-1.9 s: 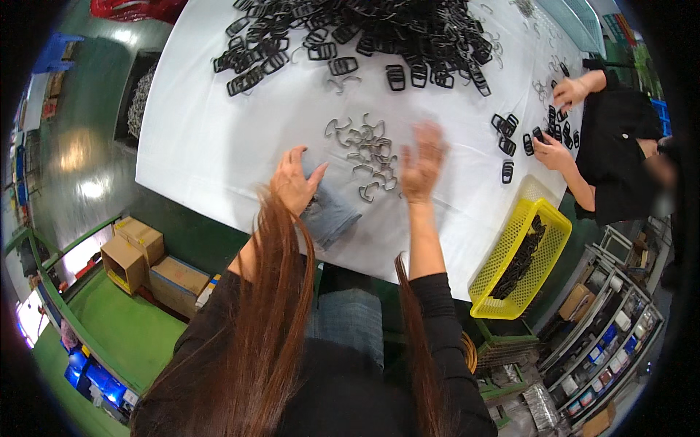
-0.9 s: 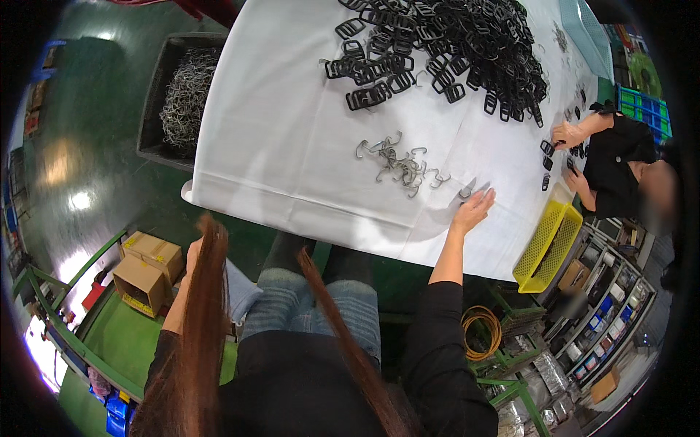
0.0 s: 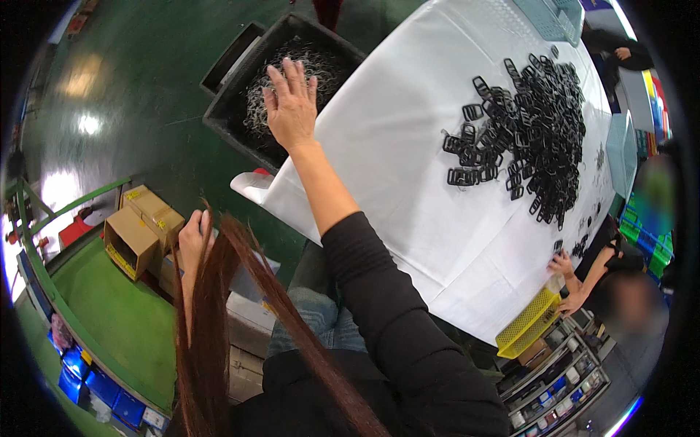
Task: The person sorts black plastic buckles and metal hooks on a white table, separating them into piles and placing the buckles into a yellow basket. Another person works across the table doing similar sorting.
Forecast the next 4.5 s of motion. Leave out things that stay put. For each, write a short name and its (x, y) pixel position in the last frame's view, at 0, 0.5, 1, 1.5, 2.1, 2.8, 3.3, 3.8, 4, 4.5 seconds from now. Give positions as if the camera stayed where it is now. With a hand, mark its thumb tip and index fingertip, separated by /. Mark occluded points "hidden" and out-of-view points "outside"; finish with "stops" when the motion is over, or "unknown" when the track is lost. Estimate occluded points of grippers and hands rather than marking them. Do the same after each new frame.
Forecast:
blue-grey plastic pouch: (249, 279) (385, 240) (396, 213) stops
handful of black buckles: hidden hidden (514, 256) (502, 230) (509, 243) (527, 262) (488, 218) (518, 196) (515, 191) (518, 322)
handful of black buckles: hidden hidden hidden (493, 206) (504, 185) (501, 194) (509, 177) (505, 184) (501, 189) (526, 305)
left hand: (210, 214)/(207, 223) (376, 174)/(366, 175) (472, 194)/(482, 181) (496, 212)/(490, 204) (513, 178)/(507, 181) (516, 195)/(511, 192) (516, 180)/(508, 163) (513, 186)/(505, 179) (514, 183)/(508, 181) (536, 303)/(531, 302)
right hand: (273, 93)/(281, 71) (460, 179)/(473, 164) (522, 254)/(520, 249) (499, 227)/(498, 231) (511, 246)/(512, 253) (533, 264)/(528, 250) (486, 219)/(494, 217) (516, 192)/(530, 202) (513, 191)/(522, 193) (525, 320)/(524, 315)

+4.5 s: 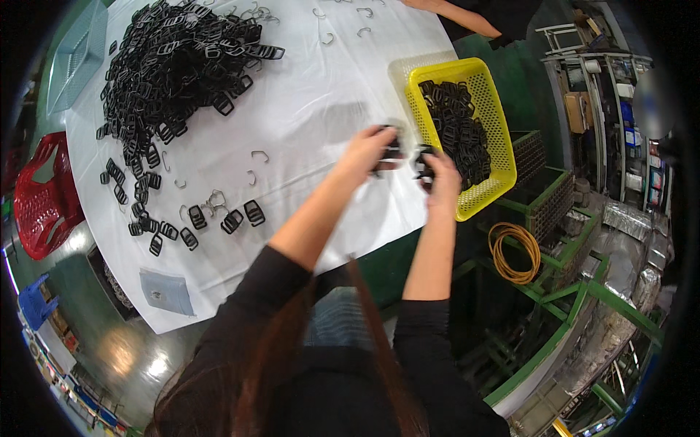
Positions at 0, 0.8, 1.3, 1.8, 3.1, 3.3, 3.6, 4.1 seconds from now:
handful of black buckles: hidden (257, 206) (209, 210) (205, 163) (159, 166) (174, 152) (172, 162) (190, 148)
handful of black buckles: hidden (241, 220) (196, 234) (146, 216) (116, 193) (132, 181) (122, 202) (156, 204)
left hand: (392, 129)/(395, 132) (245, 227)/(232, 214) (200, 238)/(187, 237) (144, 206)/(151, 212) (122, 189)/(118, 193) (137, 185)/(128, 186) (121, 191)/(122, 183) (161, 205)/(145, 203)
right hand: (424, 154)/(428, 145) (257, 205)/(256, 190) (212, 217)/(221, 207) (199, 153)/(197, 152) (149, 160)/(152, 154) (168, 165)/(173, 153) (168, 173)/(171, 157) (191, 163)/(199, 146)

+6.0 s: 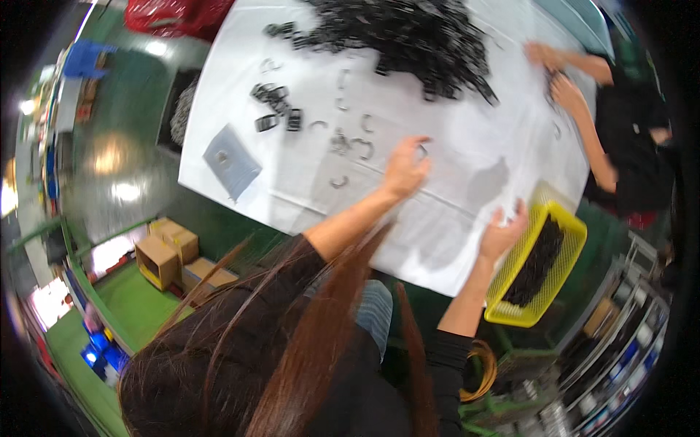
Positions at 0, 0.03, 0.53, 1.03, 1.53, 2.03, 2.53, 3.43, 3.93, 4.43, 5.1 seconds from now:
handful of black buckles: hidden hidden (308, 116) (312, 42) (333, 32) (335, 39) (375, 95) (367, 127) (335, 135) (298, 111) (351, 155)
handful of black buckles: hidden hidden (272, 124) (282, 29) (245, 59) (320, 37) (275, 83) (312, 104) (240, 108) (245, 103) (263, 101)
left hand: (428, 161)/(427, 141) (397, 151)/(396, 131) (276, 130)/(272, 119) (286, 36)/(274, 23) (246, 41)/(257, 42) (320, 38)/(307, 30) (289, 68)/(287, 73) (314, 112)/(314, 100) (245, 87)/(249, 88) (255, 96)/(259, 95) (272, 88)/(274, 92)
right hand: (499, 211)/(517, 201) (477, 195)/(493, 184) (303, 115)/(311, 112) (306, 41)/(325, 31) (325, 32)/(327, 28) (343, 37)/(345, 34) (378, 80)/(380, 84) (359, 112)/(364, 112) (324, 123)/(334, 126) (297, 117)/(310, 111) (340, 146)/(347, 148)

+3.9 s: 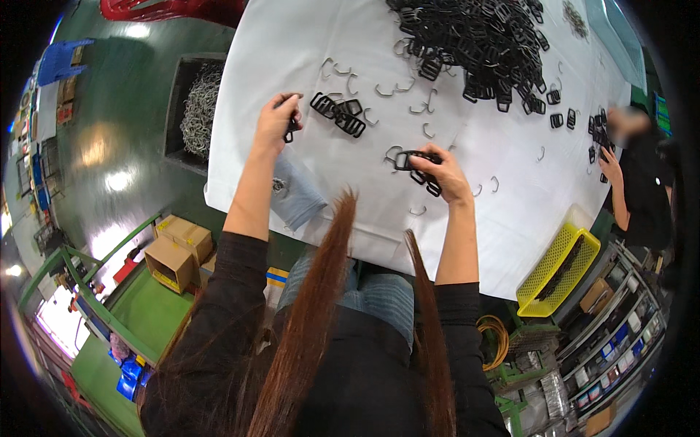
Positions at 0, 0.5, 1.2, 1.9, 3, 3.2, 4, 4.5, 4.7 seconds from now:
handful of black buckles: (421, 172) (364, 128) (433, 192) (465, 236) (562, 275) hidden hidden hidden hidden
handful of black buckles: (290, 123) (299, 119) (322, 115) (344, 97) hidden hidden hidden hidden hidden
black plastic buckle: hidden hidden hidden (342, 139) (342, 139) (334, 129) (565, 288) hidden hidden
left hand: (297, 96)/(299, 96) (315, 112)/(316, 108) (335, 101)/(333, 103) (348, 106)/(336, 86) (487, 175)/(481, 153) (341, 125)/(317, 121) (442, 212)/(431, 187) (475, 162)/(467, 135) (406, 121)/(385, 97)
right hand: (409, 157)/(417, 158) (364, 136)/(379, 130) (424, 183)/(427, 181) (463, 226)/(464, 223) (557, 275)/(568, 275) (522, 257)/(537, 251) (567, 275)/(570, 275) (518, 151)/(534, 141) (436, 135)/(453, 114)

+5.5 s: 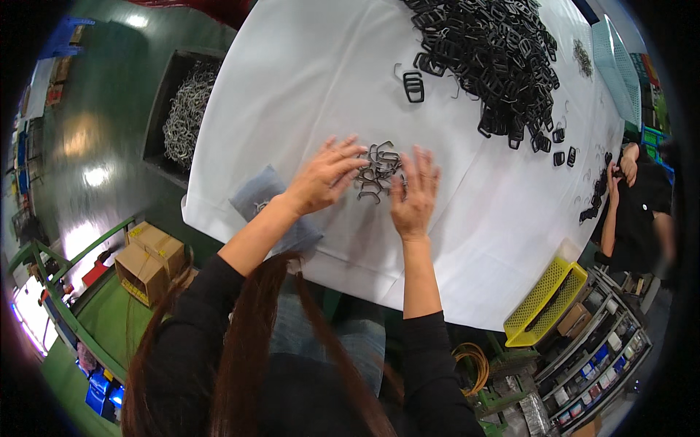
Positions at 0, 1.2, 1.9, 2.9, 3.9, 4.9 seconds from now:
blue-grey plastic pouch: (266, 204) (253, 209) (240, 191) stops
clump of buckles and hooks: hidden hidden (486, 90) (440, 187) stops
handful of black buckles: hidden hidden hidden (494, 237) (474, 196) (462, 217)
handful of black buckles: hidden hidden hidden (402, 166) (460, 182) (470, 193)
left hand: (347, 169)/(360, 157) (221, 172)/(224, 173) (471, 67)/(465, 41) (405, 158)/(401, 151) (459, 189)/(455, 173) (472, 200)/(463, 187)
right hand: (398, 178)/(409, 156) (226, 95)/(231, 71) (502, 100)/(523, 104) (500, 226)/(502, 214) (467, 202)/(475, 205) (457, 226)/(470, 218)

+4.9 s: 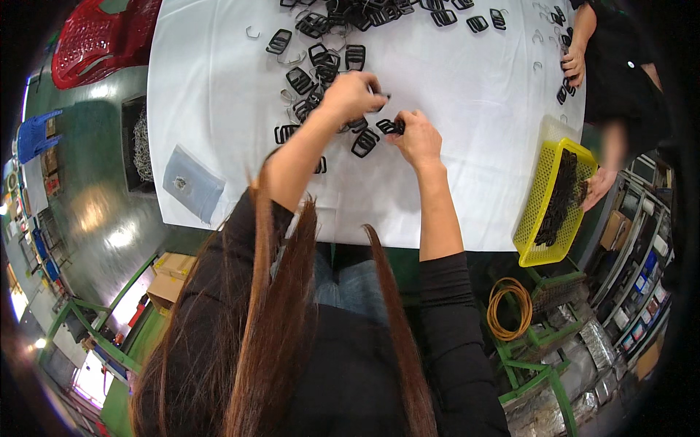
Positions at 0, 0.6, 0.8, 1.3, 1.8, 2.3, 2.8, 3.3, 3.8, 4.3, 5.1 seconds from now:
handful of black buckles: (392, 127) (315, 163) (323, 166) (374, 177) (533, 245) hidden hidden hidden hidden hidden hidden
handful of black buckles: (377, 96) (252, 126) (275, 163) (323, 181) (547, 225) hidden hidden hidden hidden hidden hidden
handful of black buckles: hidden hidden hidden hidden hidden hidden (368, 66) (318, 43) (396, 60) (334, 71) (342, 68)
handful of black buckles: hidden hidden hidden hidden hidden hidden (302, 85) (265, 53) (275, 44) (283, 44) (269, 85)
left hand: (381, 102)/(369, 95) (262, 101)/(266, 108) (283, 153)/(279, 149) (338, 180)/(330, 177) (551, 226)/(544, 214) (350, 72)/(328, 61) (306, 85)/(305, 84) (269, 48)/(270, 45) (262, 37)/(268, 34) (294, 52)/(285, 46) (270, 75)/(271, 74)
right hand: (390, 137)/(401, 124) (322, 170)/(327, 151) (327, 175)/(335, 158) (368, 179)/(375, 171) (542, 235)/(541, 233) (447, 115)/(452, 97) (362, 71)/(367, 62) (321, 42)/(338, 38) (395, 40)/(389, 40) (328, 79)/(343, 76) (333, 78)/(338, 68)

